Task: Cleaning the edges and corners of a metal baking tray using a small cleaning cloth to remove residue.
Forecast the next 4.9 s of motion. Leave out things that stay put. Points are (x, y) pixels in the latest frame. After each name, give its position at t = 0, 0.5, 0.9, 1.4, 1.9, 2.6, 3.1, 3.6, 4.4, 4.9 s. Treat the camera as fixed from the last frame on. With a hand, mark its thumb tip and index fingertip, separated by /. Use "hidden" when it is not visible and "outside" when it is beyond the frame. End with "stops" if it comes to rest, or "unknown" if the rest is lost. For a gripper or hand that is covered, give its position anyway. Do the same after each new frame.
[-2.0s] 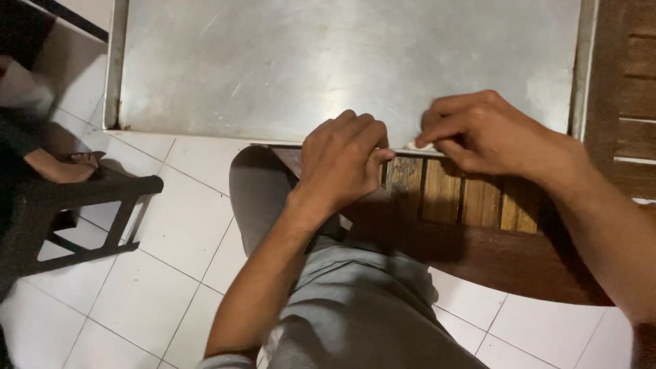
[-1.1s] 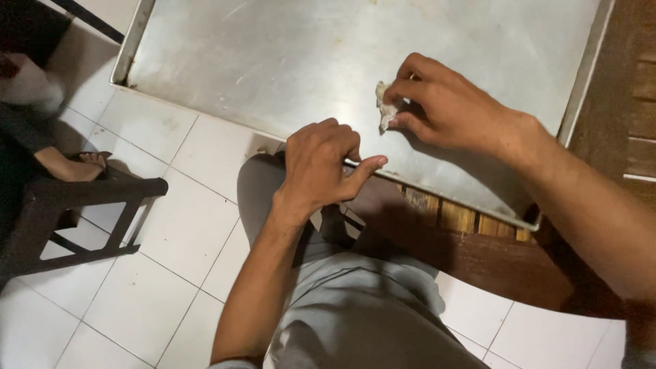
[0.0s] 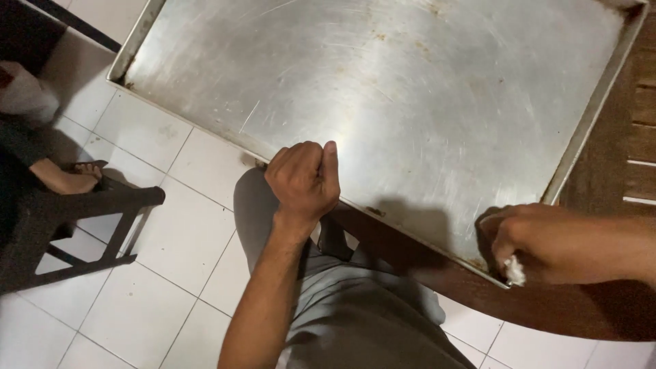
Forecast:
metal baking tray: (387, 87) (361, 82) (356, 38) (376, 7) (378, 23) (323, 48) (324, 25) (338, 24) (326, 41) (335, 31)
small crumpled white cloth: (514, 271) (519, 207) (458, 201) (510, 194) (523, 179) (535, 147) (520, 156) (623, 122) (525, 121) (522, 124)
left hand: (326, 144)/(316, 179) (405, 222)/(385, 216) (421, 177)/(375, 178) (474, 147)/(420, 148) (506, 172)/(466, 163) (490, 146)/(448, 151) (457, 155)/(427, 155) (453, 141)/(413, 141) (382, 173)/(358, 192) (321, 154)/(314, 165)
right hand: (530, 262)/(508, 281) (521, 207)/(503, 206) (472, 210)/(459, 191) (547, 202)/(531, 198) (519, 173)/(535, 192) (578, 146)/(552, 142) (489, 153)/(527, 142) (635, 120)/(638, 111) (523, 119)/(531, 103) (532, 111)/(528, 97)

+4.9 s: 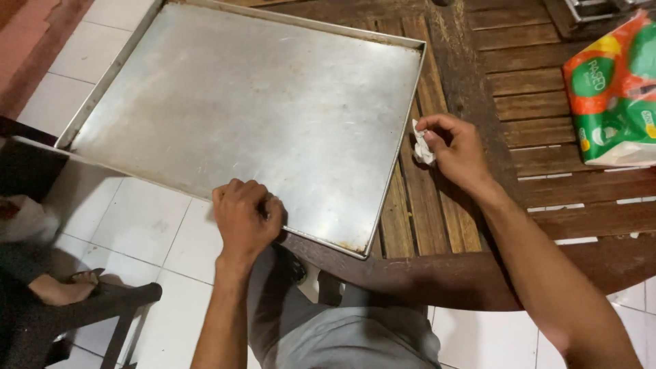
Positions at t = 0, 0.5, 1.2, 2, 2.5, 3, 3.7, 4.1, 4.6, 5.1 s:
metal baking tray: (261, 113) (265, 112) (270, 115) (250, 119) (230, 143) (183, 156) (112, 176) (112, 169) (106, 168) (111, 158)
small crumpled white cloth: (421, 146) (401, 165) (358, 214) (376, 145) (367, 211) (313, 221) (339, 173) (269, 223) (302, 205) (327, 192)
left hand: (272, 202)/(268, 212) (378, 236)/(369, 235) (335, 242)/(334, 250) (319, 246)/(318, 257) (304, 300)/(283, 307) (176, 338)/(200, 313) (146, 302)/(138, 338) (135, 291)/(135, 325) (180, 279)/(161, 318) (179, 276)/(177, 310)
right hand: (425, 135)/(417, 126) (401, 171)/(403, 153) (364, 207)/(352, 208) (377, 137)/(382, 143) (371, 216)/(375, 215) (322, 197)/(313, 221) (336, 170)/(344, 177) (259, 245)/(262, 224) (310, 204)/(307, 213) (325, 200)/(342, 202)

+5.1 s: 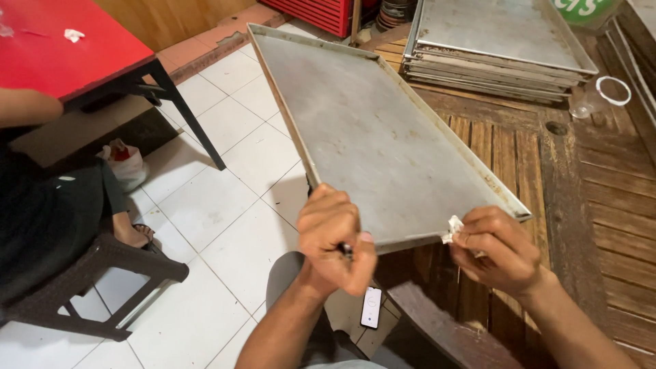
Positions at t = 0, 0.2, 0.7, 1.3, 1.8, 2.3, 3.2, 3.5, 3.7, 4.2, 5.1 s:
metal baking tray: (371, 138) (364, 131) (367, 126) (364, 123) (372, 122) (386, 132) (384, 147) (382, 144) (380, 144) (380, 147) (372, 146)
small crumpled white cloth: (453, 229) (409, 240) (406, 247) (391, 246) (418, 244) (407, 243) (440, 243) (391, 271) (435, 243) (442, 240) (488, 221)
left hand: (368, 229)/(345, 255) (381, 237)/(356, 259) (379, 240)/(353, 261) (381, 246)/(358, 265) (379, 237)/(357, 259) (392, 235)/(371, 256) (378, 260)/(365, 281) (380, 258)/(366, 278) (381, 261)/(369, 280) (381, 261)/(368, 281) (353, 261)/(342, 275)
right hand: (451, 233)/(460, 242) (406, 252)/(415, 263) (402, 270)/(413, 261) (408, 272)/(400, 261) (426, 267)/(423, 253) (421, 260)/(414, 251) (443, 234)/(445, 247) (393, 259)/(399, 266) (441, 228)/(448, 241) (448, 227)/(454, 237) (504, 221)/(502, 227)

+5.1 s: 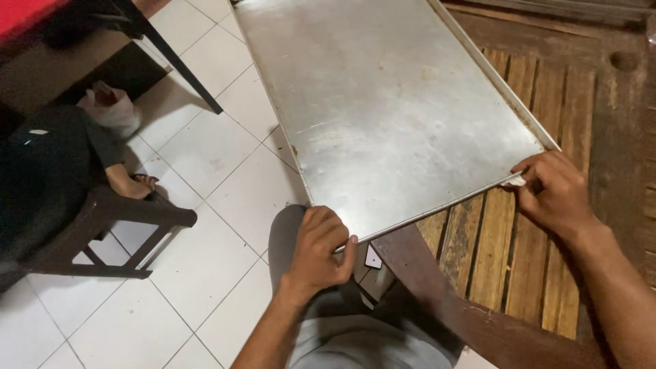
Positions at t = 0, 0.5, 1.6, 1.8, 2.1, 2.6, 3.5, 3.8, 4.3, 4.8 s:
metal baking tray: (379, 92) (379, 116) (408, 141) (413, 144) (415, 151) (411, 151) (410, 139) (409, 142) (412, 144) (406, 144)
small crumpled white cloth: (516, 180) (524, 202) (315, 191) (317, 205) hidden hidden hidden hidden (349, 204) hidden
left hand: (353, 235)/(340, 250) (313, 217)/(299, 172) (340, 260)/(314, 207) (330, 242)/(317, 212) (323, 235)/(319, 217) (320, 236)/(321, 216) (367, 255)/(349, 231) (373, 255)/(354, 224) (380, 256)/(356, 225) (376, 274)/(330, 213)
right hand: (536, 180)/(532, 188) (531, 204)/(536, 211) (319, 194)/(334, 197) (324, 210)/(342, 214) (352, 286)/(377, 291) (340, 241)/(354, 244) (335, 209)/(349, 208) (358, 233)/(367, 230) (340, 215)/(343, 214) (335, 203)/(354, 205)

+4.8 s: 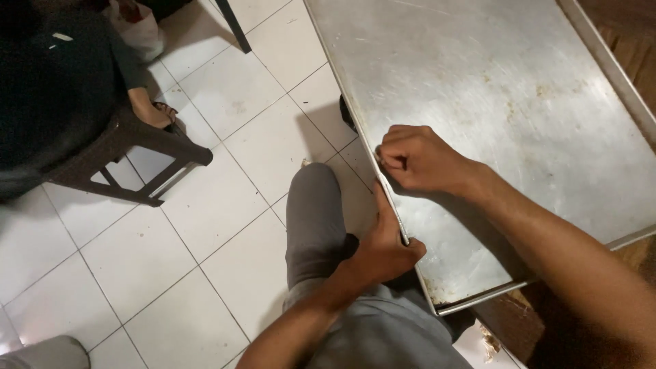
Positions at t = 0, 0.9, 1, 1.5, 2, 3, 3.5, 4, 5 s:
metal baking tray: (487, 113) (480, 114) (483, 116) (477, 114) (487, 112) (496, 112) (492, 116) (516, 113) (509, 116)
small crumpled white cloth: hidden hidden hidden hidden hidden hidden (418, 218) (465, 184) (469, 182)
left hand: (420, 246)/(378, 174) (417, 242)/(380, 180) (416, 245)/(381, 185) (417, 244)/(382, 181) (413, 241)/(376, 178) (413, 242)/(370, 177) (416, 233)/(381, 169) (393, 185)/(364, 129) (374, 165)/(353, 139)
right hand: (385, 165)/(408, 171) (412, 214)/(419, 221) (402, 192)/(409, 199) (412, 219)/(419, 223) (409, 211)/(419, 219) (360, 101)/(368, 105) (430, 229)/(454, 228) (471, 197)/(487, 199) (472, 191)/(485, 192)

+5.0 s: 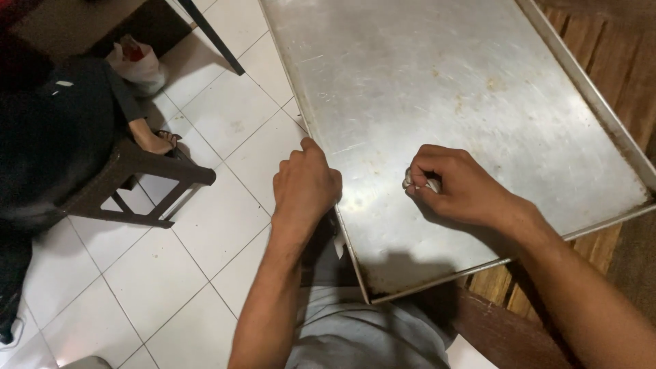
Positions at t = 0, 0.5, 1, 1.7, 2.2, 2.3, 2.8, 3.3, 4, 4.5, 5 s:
metal baking tray: (436, 115) (437, 116) (434, 117) (442, 119) (445, 127) (445, 127) (445, 127) (445, 127) (445, 127) (445, 127) (455, 126)
small crumpled white cloth: (412, 181) (411, 180) (412, 179) (458, 194) (470, 193) (471, 192) (416, 209) (404, 217) (403, 212) (397, 219) (419, 198)
left hand: (323, 173)/(304, 150) (325, 176)/(307, 152) (330, 179)/(312, 154) (374, 217)/(362, 212) (353, 217)/(361, 233) (362, 214)/(359, 243) (386, 220)/(390, 226) (395, 215)/(398, 230) (395, 219)/(391, 227) (380, 227)/(353, 225) (382, 209)/(377, 199)
right hand: (417, 190)/(427, 190) (418, 190)/(426, 190) (418, 189)/(428, 189) (479, 199)/(470, 195) (492, 196)/(475, 193) (492, 196)/(474, 195) (406, 220)/(395, 205) (403, 215)/(399, 217) (400, 213)/(397, 213) (395, 224)/(393, 222) (424, 196)/(412, 198)

